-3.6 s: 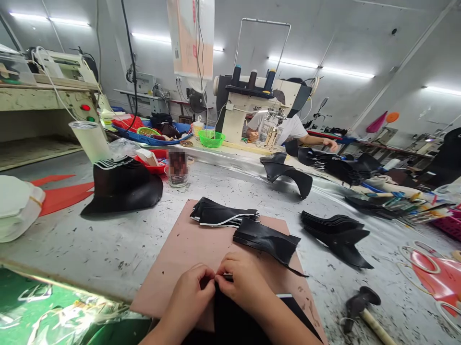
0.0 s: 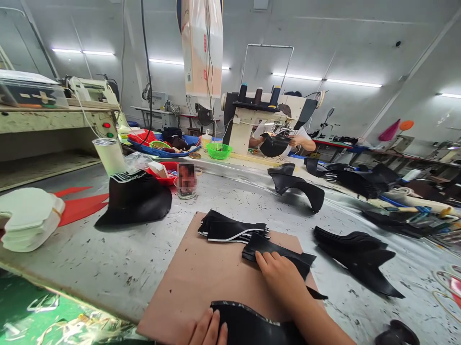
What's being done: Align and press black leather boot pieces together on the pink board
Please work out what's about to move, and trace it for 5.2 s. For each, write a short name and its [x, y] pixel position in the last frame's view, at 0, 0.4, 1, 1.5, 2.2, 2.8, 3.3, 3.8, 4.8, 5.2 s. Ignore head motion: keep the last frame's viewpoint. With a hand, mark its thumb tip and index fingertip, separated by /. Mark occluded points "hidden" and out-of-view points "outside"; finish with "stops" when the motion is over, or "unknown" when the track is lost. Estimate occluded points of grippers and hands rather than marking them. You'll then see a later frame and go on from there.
narrow black leather boot piece: [279, 259] [249, 278] [244, 279] [245, 278] [251, 274] [253, 278] [253, 278] [251, 274] stops
large black leather boot piece: hidden [252, 340] [248, 343] [255, 343] outside outside outside outside outside outside
right hand: [271, 264]/[256, 254] [241, 297]/[232, 290] [240, 298]/[229, 290] [258, 288]/[259, 286] [281, 301]/[279, 275] [283, 310]/[277, 292] [286, 309]/[277, 292] [287, 311]/[277, 295] [298, 305]/[293, 294] [297, 303]/[296, 296]

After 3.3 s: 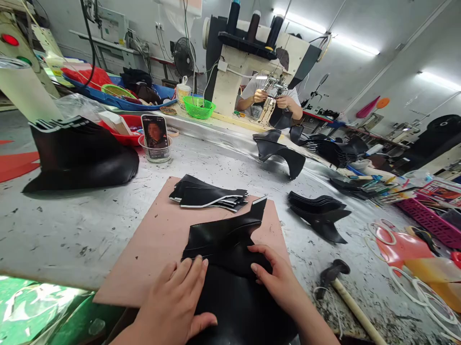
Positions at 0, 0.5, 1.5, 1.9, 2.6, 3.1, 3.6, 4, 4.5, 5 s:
narrow black leather boot piece: [224, 242] [221, 239] [222, 238] [222, 238] [219, 235] [220, 234] [219, 233] [219, 233] [214, 238] [219, 233]
large black leather boot piece: [238, 305] [236, 304] [249, 304] [252, 302] [251, 290] [253, 291] [251, 292] [253, 292] [249, 282] [254, 284]
wooden-handled hammer: [340, 288] [340, 288] [340, 288] [340, 288] [340, 288] [340, 288] [340, 280] [335, 266] [274, 254] [284, 250]
left hand: [216, 317]/[207, 265] [232, 324]/[217, 260] [231, 323]/[235, 266] [243, 308]/[238, 266] [251, 250]/[255, 257] [253, 248]/[258, 254] [249, 247]/[257, 247] [248, 247]/[255, 248] [246, 256]/[255, 256] [251, 249]/[255, 258]
right hand: [253, 265]/[247, 251] [254, 267]/[246, 254] [264, 260]/[261, 252] [263, 258]/[263, 253] [259, 253]/[259, 255] [261, 253]/[256, 245] [339, 284]/[327, 263] [318, 261]/[314, 264] [274, 260]/[268, 261] [283, 248]/[280, 254]

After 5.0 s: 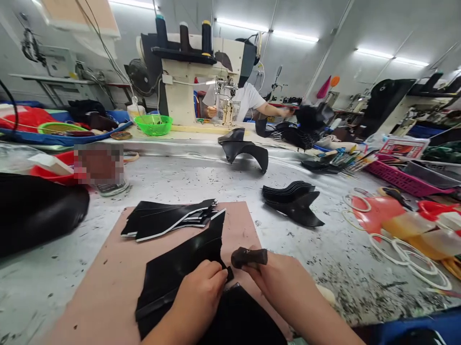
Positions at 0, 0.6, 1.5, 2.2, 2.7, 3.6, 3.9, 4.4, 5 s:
wooden-handled hammer: [258, 262] [247, 266] [239, 267] stops
left hand: [219, 275]/[227, 283] [218, 281]/[222, 293] [215, 286]/[217, 298] [213, 290]/[218, 297] [211, 287]/[219, 294] [219, 281]/[221, 292] [218, 280]/[219, 296] [219, 280]/[220, 291] [218, 282]/[221, 290]
right hand: [251, 264]/[250, 271] [246, 270]/[242, 277] [248, 270]/[237, 278] [248, 272]/[239, 283] [245, 270]/[238, 281] [245, 269]/[241, 274] [243, 267]/[241, 274] [244, 270]/[242, 278] [248, 269]/[241, 272]

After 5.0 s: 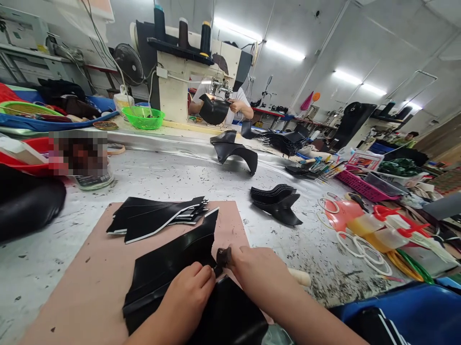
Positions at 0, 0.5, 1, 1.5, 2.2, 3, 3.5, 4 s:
large black leather boot piece: [215, 315] [214, 314] [213, 311] [213, 314] [211, 323] [210, 332] stops
wooden-handled hammer: [231, 261] [232, 258] [240, 253] [264, 251] [276, 252] stops
left hand: [209, 274]/[212, 283] [209, 275]/[213, 282] [207, 277]/[214, 278] [208, 273]/[213, 277] [209, 279]/[211, 293] [191, 311]/[215, 286] [209, 306]/[220, 282] [226, 322]/[223, 280]
right hand: [238, 262]/[231, 265] [236, 262]/[232, 267] [240, 254]/[236, 261] [257, 250]/[255, 252] [219, 264]/[229, 262] [223, 277]/[221, 280] [229, 271]/[228, 267] [233, 276]/[227, 273]

